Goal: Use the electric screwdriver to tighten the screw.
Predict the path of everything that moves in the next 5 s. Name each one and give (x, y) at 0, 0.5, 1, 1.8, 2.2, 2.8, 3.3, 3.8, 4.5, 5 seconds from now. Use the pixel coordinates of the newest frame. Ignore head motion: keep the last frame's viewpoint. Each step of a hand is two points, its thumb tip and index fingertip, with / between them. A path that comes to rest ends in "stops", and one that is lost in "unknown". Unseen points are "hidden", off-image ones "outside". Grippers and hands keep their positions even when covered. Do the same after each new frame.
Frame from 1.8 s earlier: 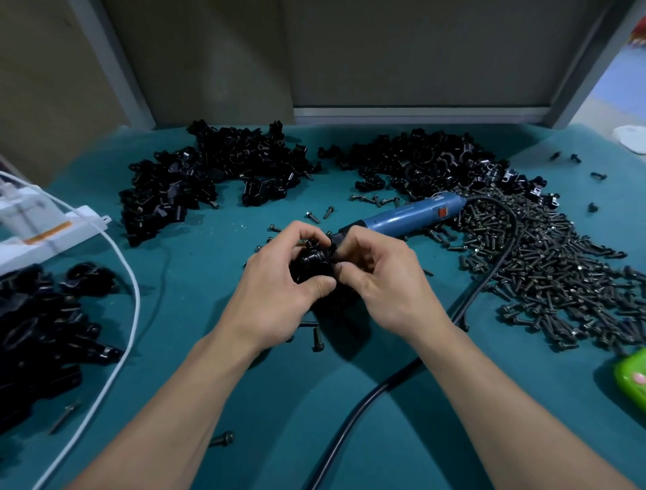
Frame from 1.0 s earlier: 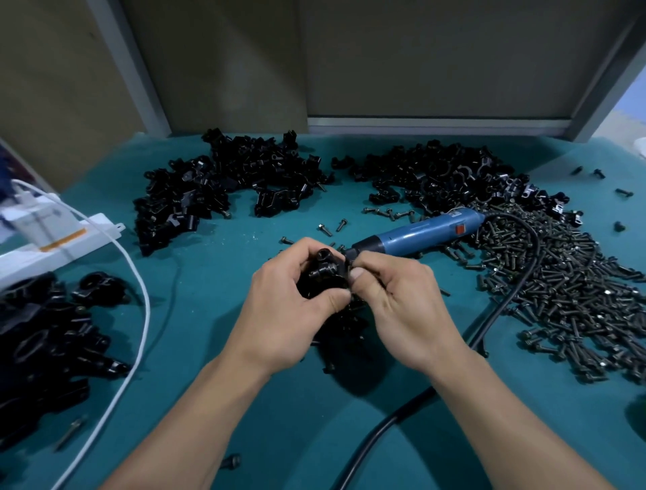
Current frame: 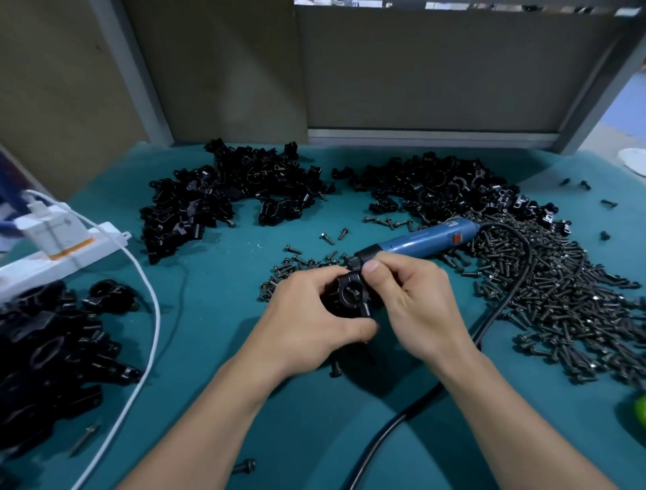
blue electric screwdriver: (409, 245) (403, 249) (433, 242) (426, 240) (424, 232) (420, 234) (418, 234) (415, 238) (417, 229) (402, 240)
black plastic ring clamp: (349, 294) (310, 277) (302, 279) (321, 289) (317, 284) (314, 286) (316, 288) (319, 293) (317, 296) (264, 245)
left hand: (378, 325)/(364, 292) (306, 297)/(311, 283) (283, 303)/(300, 289) (297, 310)/(315, 296) (300, 304)/(307, 297) (296, 311)/(306, 297) (297, 310)/(305, 298) (299, 314)/(308, 301) (303, 316)/(314, 308) (298, 261)/(289, 242)
right hand: (368, 256)/(369, 290) (398, 223)/(414, 244) (445, 210)/(443, 222) (418, 204)/(426, 210) (413, 200)/(424, 202) (407, 201)/(417, 203) (405, 201)/(416, 203) (402, 206)/(414, 207) (405, 198)/(417, 194) (400, 219)/(406, 218)

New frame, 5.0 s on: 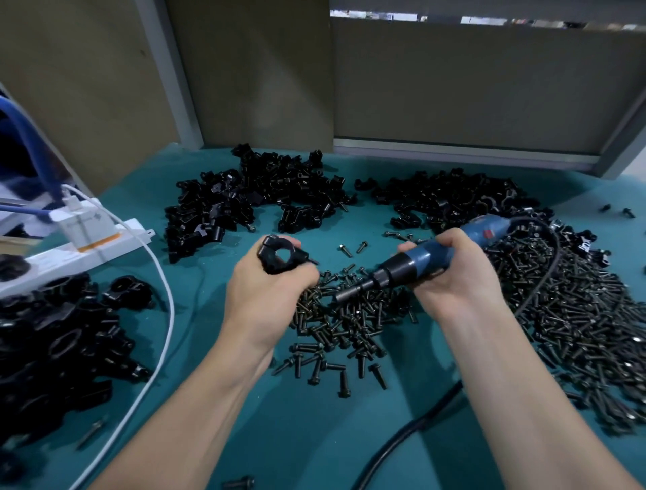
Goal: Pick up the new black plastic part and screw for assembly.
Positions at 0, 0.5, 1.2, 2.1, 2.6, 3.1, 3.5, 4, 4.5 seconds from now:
blue electric screwdriver: (424, 260) (400, 277) (408, 255) stops
black plastic ring clamp: (282, 256) (282, 258) (303, 258) outside hidden hidden hidden hidden hidden
black plastic clamp half: hidden hidden hidden hidden hidden (245, 246) (304, 239) (335, 228) (325, 237)
left hand: (314, 275)/(306, 253) (271, 242)/(291, 239) (312, 266)/(308, 247) outside (131, 310)/(122, 269) (225, 260)/(221, 224) (296, 239)/(302, 229) (328, 252)/(333, 231) (332, 250)/(333, 208)
right hand: (423, 237)/(430, 237) (397, 244)/(406, 261) (319, 239)/(313, 258) outside (176, 259)/(177, 208) (259, 251)/(245, 250) (300, 249)/(294, 227) (326, 243)/(325, 201) (334, 254)/(325, 195)

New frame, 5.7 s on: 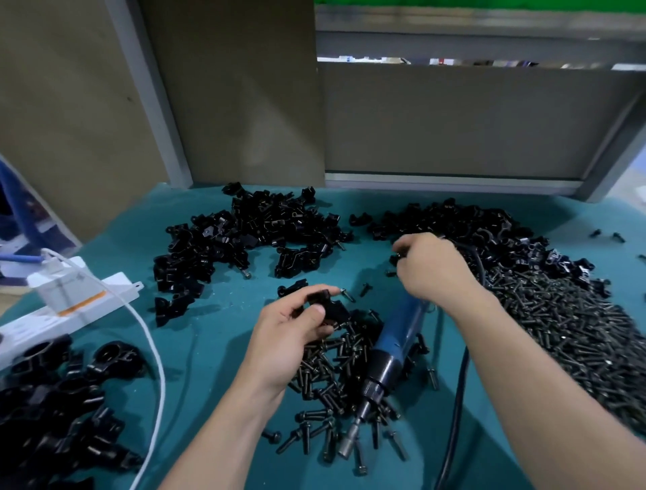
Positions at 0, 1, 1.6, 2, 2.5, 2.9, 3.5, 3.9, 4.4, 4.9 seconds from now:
black plastic clamp half: (328, 307) (319, 313) (316, 314) (308, 315) (306, 306) (307, 319) (305, 300) (296, 305) (298, 304) (303, 305)
curved black plastic clamp half: (398, 260) (371, 283) (330, 305) (319, 315) (319, 307) (321, 309) (314, 302) (306, 307) (306, 306) (311, 307)
left hand: (319, 310)/(338, 292) (343, 321)/(343, 314) (333, 337)/(340, 312) (330, 330)/(326, 307) (316, 298)/(328, 302) (302, 291)/(325, 294) (307, 289)/(318, 281) (291, 289)/(306, 285) (296, 289)/(307, 284) (297, 292)/(307, 286)
right hand: (405, 262)/(391, 253) (384, 284)/(374, 278) (338, 293)/(331, 294) (320, 294)/(318, 309) (313, 328)/(308, 313) (316, 322)/(312, 318) (334, 325)/(344, 337) (394, 341)/(380, 348) (377, 345)/(347, 331) (375, 325)/(374, 330)

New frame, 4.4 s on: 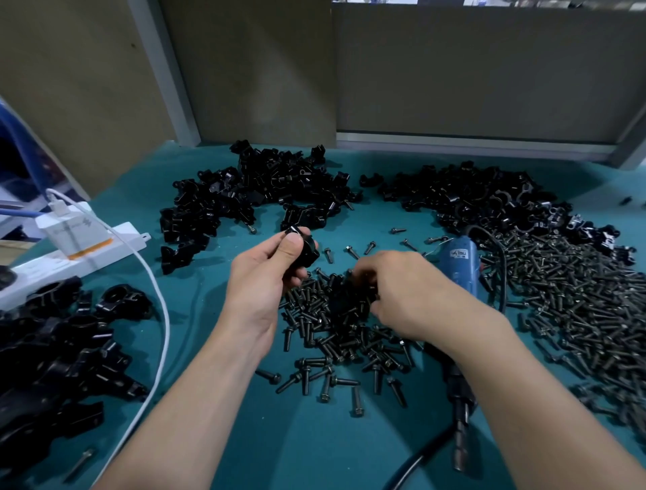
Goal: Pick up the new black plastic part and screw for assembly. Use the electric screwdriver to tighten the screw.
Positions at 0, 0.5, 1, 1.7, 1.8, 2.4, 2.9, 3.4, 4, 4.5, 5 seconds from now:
black plastic clamp half: (300, 251) (306, 254) (307, 255) (324, 263) (324, 264) (325, 271) (321, 271) (318, 268) (324, 272) (328, 274) (323, 272)
curved black plastic clamp half: (309, 253) (314, 257) (315, 259) (333, 255) (333, 255) (336, 264) (333, 264) (329, 261) (335, 266) (339, 268) (334, 266)
dark metal screw: hidden hidden hidden (340, 261) (338, 262) (347, 268) (345, 270) (340, 269) (350, 278) (349, 274) (348, 270)
left hand: (298, 235)/(310, 232) (300, 241)/(310, 236) (305, 241)/(314, 237) (350, 259)/(356, 242) (350, 261)/(358, 245) (353, 280)/(355, 248) (344, 275)/(350, 251) (345, 272)/(352, 253) (345, 279)/(347, 254) (354, 279)/(363, 260) (347, 277)/(349, 257)
right hand: (379, 297)/(350, 283) (379, 277)/(377, 282) (401, 273)/(375, 280) (350, 260)/(346, 248) (348, 262)/(343, 254) (346, 252)/(361, 282) (349, 252)/(363, 285) (347, 255)/(351, 279) (351, 255)/(362, 287) (350, 262)/(360, 283) (350, 259)/(361, 289)

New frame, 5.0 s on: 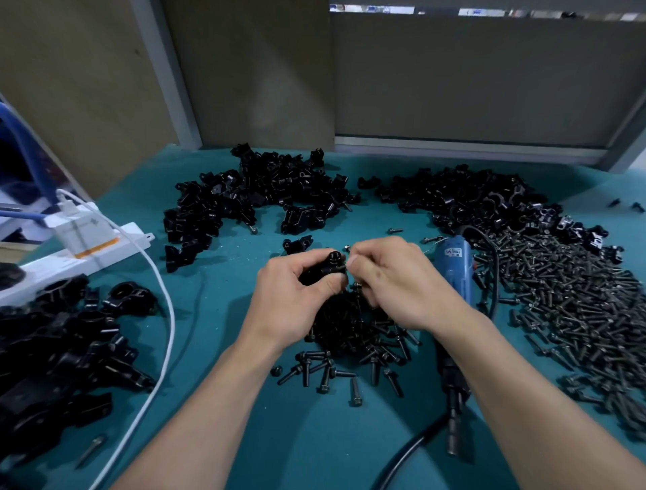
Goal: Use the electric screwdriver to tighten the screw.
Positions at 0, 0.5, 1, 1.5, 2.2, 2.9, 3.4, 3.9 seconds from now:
blue electric screwdriver: (457, 293) (453, 308) (463, 261) (443, 201) (470, 237) (467, 236) (460, 237) (457, 238)
black plastic clamp half: (322, 270) (315, 262) (321, 264) (322, 270) (333, 280) (334, 278) (328, 279) (326, 279)
curved black plastic clamp half: (333, 264) (322, 255) (329, 258) (330, 263) (343, 272) (344, 271) (338, 272) (336, 271)
dark metal screw: (347, 267) (346, 264) (349, 263) (350, 264) (358, 278) (356, 274) (351, 276) (346, 276)
left hand: (345, 274)/(348, 255) (335, 264)/(338, 252) (339, 268)/(339, 248) (341, 274)/(338, 251) (353, 287)/(348, 262) (353, 286)/(353, 262) (347, 287)/(348, 264) (346, 286)/(347, 263)
right hand: (349, 257)/(359, 285) (425, 301)/(465, 304) (445, 223)/(437, 217) (438, 189)/(426, 157) (458, 197)/(471, 202) (453, 200)/(470, 203) (446, 202)/(466, 204) (442, 202)/(462, 204)

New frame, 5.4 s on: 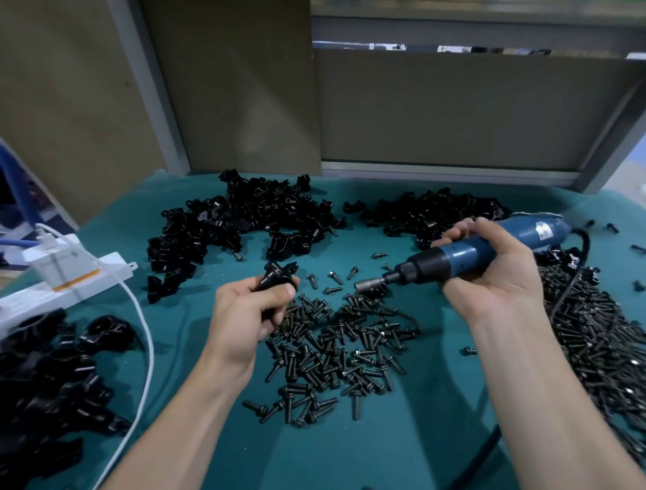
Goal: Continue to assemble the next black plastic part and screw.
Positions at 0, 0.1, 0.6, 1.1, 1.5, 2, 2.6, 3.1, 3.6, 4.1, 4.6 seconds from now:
blue electric screwdriver: (459, 257) (453, 257) (442, 278) (416, 276) stops
black plastic clamp half: (275, 283) (275, 279) (269, 281) (284, 289) (292, 291) (297, 294) (313, 307) (317, 310) (320, 315) (325, 327) (324, 326)
curved black plastic clamp half: (282, 275) (283, 273) (278, 276) (293, 285) (301, 288) (307, 292) (324, 305) (327, 308) (330, 314) (334, 326) (334, 325)
dark metal screw: hidden hidden hidden hidden hidden (371, 310) (365, 311) (354, 304) (346, 311) hidden hidden
left hand: (293, 290)/(297, 287) (289, 281)/(298, 282) (291, 272)/(296, 272) (312, 293)/(310, 283) (319, 298)/(317, 285) (325, 306)/(320, 293) (342, 324)/(333, 294) (343, 327)/(342, 297) (345, 334)/(350, 301) (341, 344)/(358, 311) (337, 343)/(352, 302)
right hand: (464, 219)/(468, 220) (461, 230)/(459, 231) (434, 262)/(454, 267) (400, 300)/(401, 308) (376, 316)/(374, 318) (374, 302)/(365, 304) (368, 301)/(361, 294) (356, 303)/(353, 290) (349, 311)/(351, 311) (353, 310)/(357, 318) (352, 301)/(353, 320)

